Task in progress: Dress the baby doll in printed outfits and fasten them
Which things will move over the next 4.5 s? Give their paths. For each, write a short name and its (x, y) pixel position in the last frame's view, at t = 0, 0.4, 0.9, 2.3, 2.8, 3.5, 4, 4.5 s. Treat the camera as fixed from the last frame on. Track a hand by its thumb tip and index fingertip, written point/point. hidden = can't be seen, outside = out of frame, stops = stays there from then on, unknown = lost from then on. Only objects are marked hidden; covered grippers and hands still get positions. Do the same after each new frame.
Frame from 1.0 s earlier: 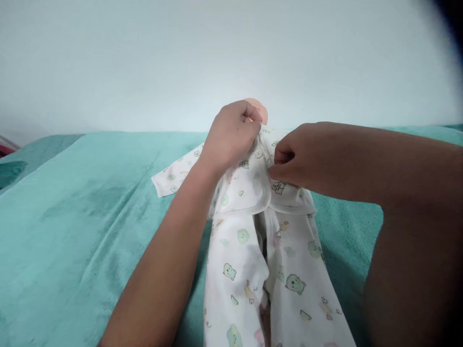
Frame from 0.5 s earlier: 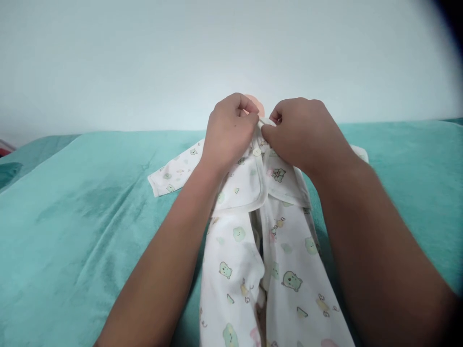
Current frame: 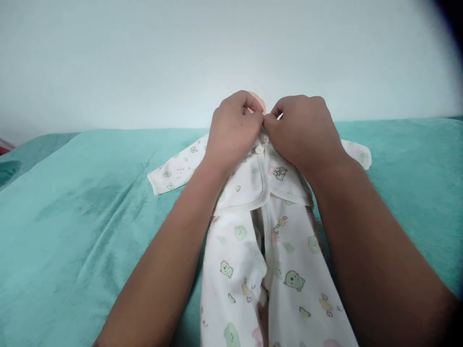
left hand: (253, 123)/(262, 118) (254, 121)/(262, 118) (254, 120)/(263, 114) (256, 119)/(261, 110) (257, 115)/(263, 110) stops
right hand: (273, 118)/(275, 128) (277, 125)/(297, 121) unknown

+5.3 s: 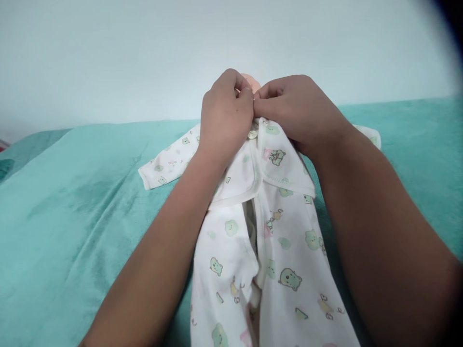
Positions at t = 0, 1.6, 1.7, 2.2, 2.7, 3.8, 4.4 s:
right hand: (258, 115)/(269, 120) (253, 112)/(263, 118) (252, 112)/(262, 118) (255, 111)/(263, 116) (256, 112)/(256, 112) (253, 113)/(256, 116) (256, 113)/(261, 118)

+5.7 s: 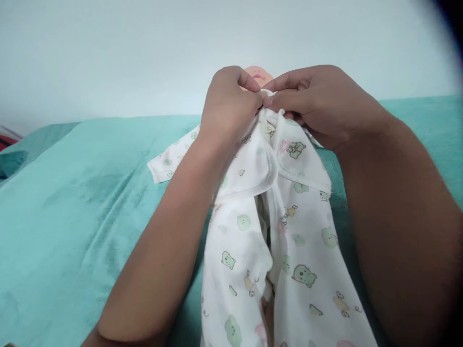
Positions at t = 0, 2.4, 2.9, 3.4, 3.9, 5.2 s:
right hand: (269, 106)/(269, 112) (279, 109)/(280, 108) (278, 107)/(281, 109) (281, 101)/(283, 108) (280, 99)/(287, 103) (280, 106)/(280, 105)

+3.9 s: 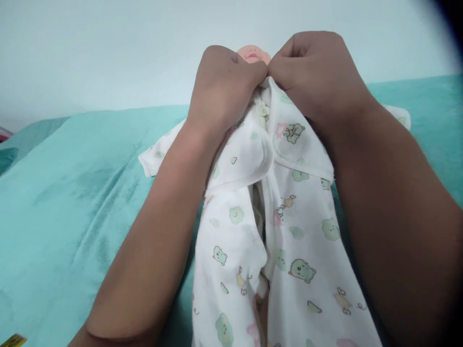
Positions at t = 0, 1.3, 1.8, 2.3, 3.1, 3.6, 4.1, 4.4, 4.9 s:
white printed baby shirt: (265, 130) (265, 135) (264, 135) (264, 135) (275, 134) (256, 122) (256, 124) (257, 125) (257, 118)
right hand: (276, 77)/(284, 81) (276, 86)/(276, 84) (264, 83)/(267, 83) (265, 94)/(267, 87) (268, 95)/(250, 85) (264, 175)/(276, 155) (278, 144)/(287, 153) (299, 135)/(298, 151) (265, 126)/(275, 140)

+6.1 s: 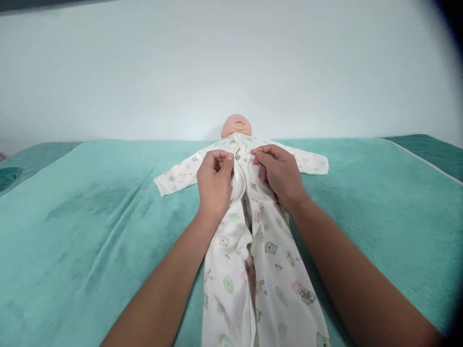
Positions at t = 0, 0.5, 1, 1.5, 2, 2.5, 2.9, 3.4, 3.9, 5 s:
left hand: (231, 156)/(232, 159) (228, 157)/(226, 159) (226, 157)/(225, 158) (240, 161)/(242, 161) (240, 162)/(234, 160) (240, 159)/(236, 160) (240, 164)/(233, 159) (239, 167)/(230, 160) (238, 167)/(230, 163) (244, 171)/(245, 165)
right hand: (258, 154)/(254, 157) (253, 163)/(255, 169) (245, 170)/(247, 170) (247, 159)/(246, 161) (241, 167)/(240, 163) (241, 170)/(236, 171) (238, 175)/(235, 162) (248, 168)/(241, 159) (251, 170)/(240, 160) (246, 174)/(236, 162)

